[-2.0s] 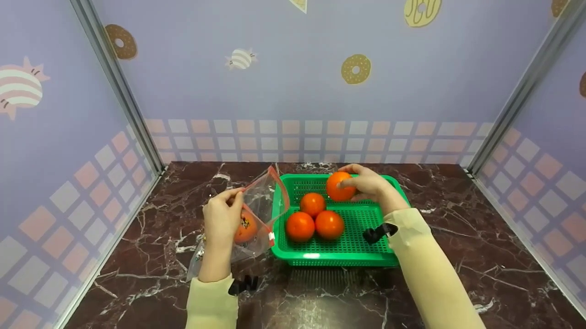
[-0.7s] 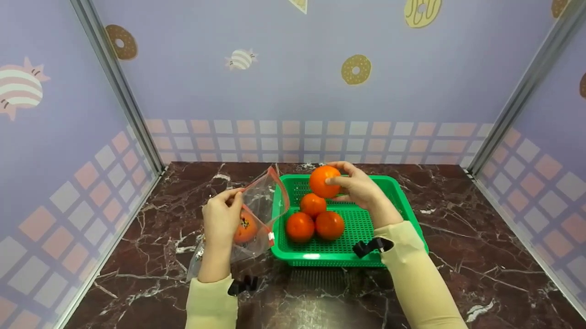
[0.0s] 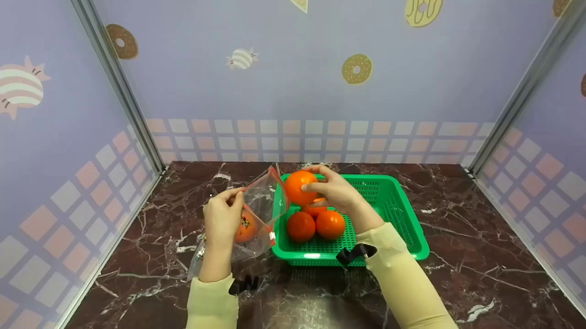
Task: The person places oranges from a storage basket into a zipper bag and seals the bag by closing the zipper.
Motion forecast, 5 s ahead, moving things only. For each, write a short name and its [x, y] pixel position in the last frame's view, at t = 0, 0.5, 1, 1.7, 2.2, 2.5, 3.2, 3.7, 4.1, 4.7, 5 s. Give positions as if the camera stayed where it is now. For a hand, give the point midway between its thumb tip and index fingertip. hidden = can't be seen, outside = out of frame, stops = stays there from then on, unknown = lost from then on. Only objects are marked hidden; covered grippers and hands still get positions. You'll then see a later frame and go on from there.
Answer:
clear zipper bag with red seal: [249, 222] [249, 222] [249, 222] [250, 222] [245, 220] [239, 213] [227, 200] [244, 210] [251, 220] stops
orange: [243, 228] [243, 228] [243, 228] [243, 228] [236, 231] [233, 227] [220, 247] [211, 253] [204, 258] stops
orange: [301, 187] [277, 193] [272, 201] [255, 218] [252, 216] [248, 216] [228, 219] [225, 229] hidden hidden hidden
left hand: [239, 187] [239, 187] [238, 186] [239, 186] [232, 184] [215, 181] [193, 155] [226, 169] [240, 176] [245, 179] [246, 179]
right hand: [298, 175] [273, 182] [267, 188] [281, 190] [272, 194] [266, 180] [258, 159] [274, 181] [298, 186] [316, 204] [318, 208]

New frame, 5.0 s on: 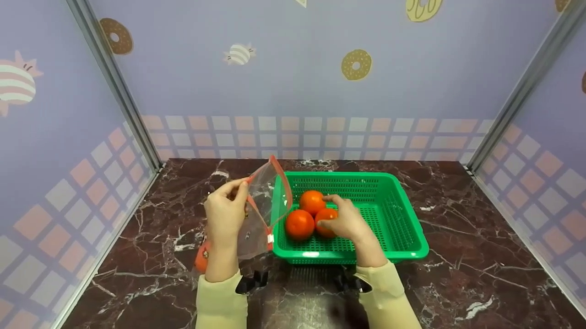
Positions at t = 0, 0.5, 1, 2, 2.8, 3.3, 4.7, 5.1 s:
orange: [328, 223] [328, 221] [329, 222] [330, 223] [324, 204] [321, 194] [254, 227] [249, 239]
left hand: [244, 177] [245, 178] [246, 178] [246, 179] [250, 180] [261, 183] stops
right hand: [317, 206] [316, 213] [318, 219] [321, 218] [318, 193] [318, 183] [287, 199] [287, 199]

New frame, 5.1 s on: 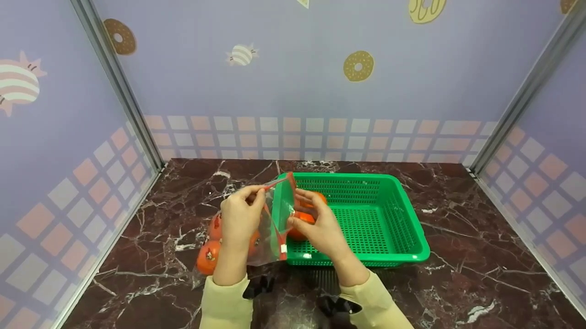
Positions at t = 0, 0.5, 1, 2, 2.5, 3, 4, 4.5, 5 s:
left hand: [262, 185] [261, 184] [255, 183] stops
right hand: [288, 200] [289, 200] [292, 198] [302, 186] [297, 184] [300, 190] [307, 198] [310, 195] [314, 186]

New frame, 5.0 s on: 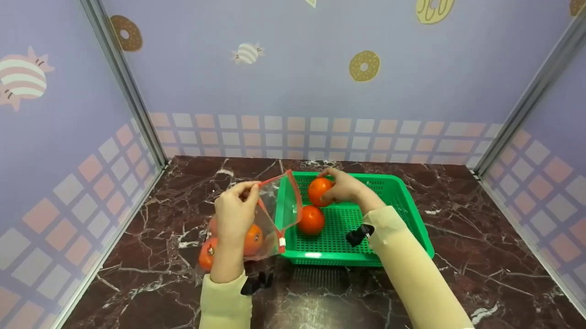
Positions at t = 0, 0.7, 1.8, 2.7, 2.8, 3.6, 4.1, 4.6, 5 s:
orange: [321, 192] [325, 182] [321, 193] [295, 209] [293, 210] [259, 212] stops
right hand: [318, 186] [321, 176] [321, 185] [293, 201] [292, 201] [287, 202] [288, 202] [292, 200] [297, 199]

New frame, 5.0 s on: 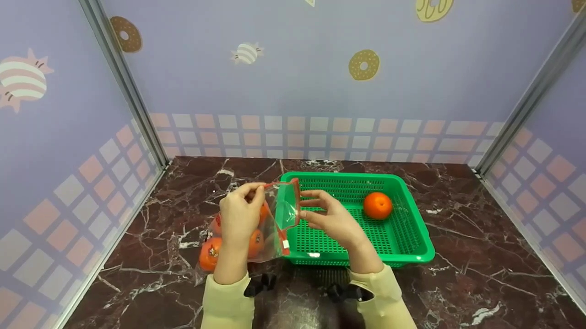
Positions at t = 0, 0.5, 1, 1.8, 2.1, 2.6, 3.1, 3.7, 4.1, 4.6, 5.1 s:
orange: [377, 206] [377, 206] [377, 206] [377, 206] [377, 206] [377, 206] [377, 206] [376, 207] [375, 207] [372, 203] [365, 197]
right hand: [297, 199] [301, 197] [310, 189] [324, 181] [330, 183] [343, 185] [359, 191] [362, 192] [362, 198] [361, 195] [355, 189]

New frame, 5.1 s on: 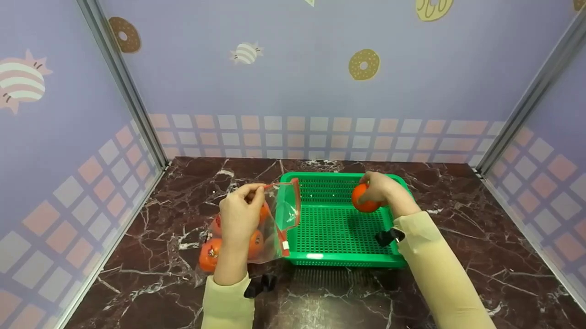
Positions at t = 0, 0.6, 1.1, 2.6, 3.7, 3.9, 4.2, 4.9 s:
orange: [366, 197] [356, 191] [345, 186] [296, 212] [259, 228] stops
right hand: [355, 189] [349, 181] [343, 175] [292, 201] [284, 204] [289, 201] [296, 203] [292, 207]

